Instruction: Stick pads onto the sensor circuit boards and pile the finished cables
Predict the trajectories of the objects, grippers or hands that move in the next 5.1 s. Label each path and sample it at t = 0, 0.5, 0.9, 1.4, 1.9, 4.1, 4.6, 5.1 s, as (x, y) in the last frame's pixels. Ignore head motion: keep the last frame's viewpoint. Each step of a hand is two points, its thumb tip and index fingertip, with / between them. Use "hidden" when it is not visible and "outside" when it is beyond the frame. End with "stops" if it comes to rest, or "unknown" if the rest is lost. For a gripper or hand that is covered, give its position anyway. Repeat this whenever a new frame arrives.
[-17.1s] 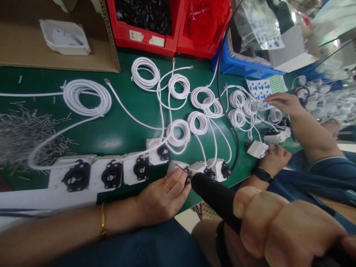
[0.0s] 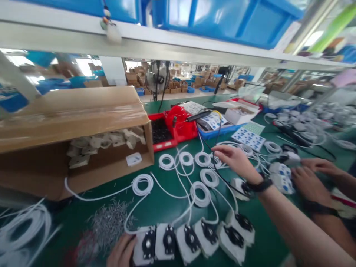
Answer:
white sensor with coiled cable: hidden (147, 238) (190, 243) (220, 183) hidden hidden hidden hidden
white sensor with coiled cable: (166, 241) (166, 241) (208, 264) (233, 193) hidden hidden hidden hidden
white sensor with coiled cable: (188, 242) (188, 242) (209, 228) hidden hidden hidden hidden hidden
white sensor with coiled cable: (207, 236) (207, 236) (230, 231) hidden hidden hidden hidden hidden
white sensor with coiled cable: (242, 227) (247, 233) hidden hidden hidden hidden hidden hidden
right hand: (214, 153)/(212, 151) (234, 266)/(245, 227) (220, 237)/(234, 215) (245, 179)/(251, 167) (228, 182)/(228, 173) unknown

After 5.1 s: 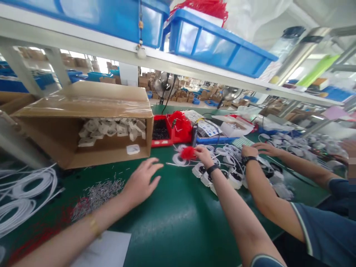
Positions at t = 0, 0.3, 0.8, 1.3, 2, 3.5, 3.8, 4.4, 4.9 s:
black electric screwdriver: (194, 135) (194, 135) (198, 130) (206, 122) (203, 128) stops
bundle of thin red wires: (188, 154) (192, 154) (182, 165) (149, 150) (106, 202) outside outside outside outside
left hand: (157, 178)/(162, 167) (192, 157)/(194, 149) (182, 162)/(184, 165) (151, 151)/(151, 138) (73, 201)/(108, 179) outside outside outside outside
right hand: (192, 148)/(192, 151) (195, 153)/(195, 151) (195, 133)/(195, 135) (197, 124)/(200, 124) (124, 181)/(117, 185) outside outside (37, 232)/(36, 241) outside

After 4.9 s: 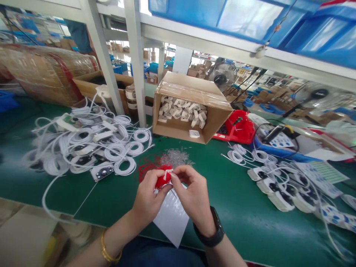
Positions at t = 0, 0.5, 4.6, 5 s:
bundle of thin red wires: (164, 178) (166, 181) (141, 160) (148, 162)
left hand: (172, 184)/(167, 178) (168, 178)/(168, 181) (142, 155)/(149, 151) (147, 160)/(145, 156)
right hand: (171, 175)/(170, 177) (179, 175)/(178, 180) (147, 156)/(142, 150) (153, 154)/(152, 154)

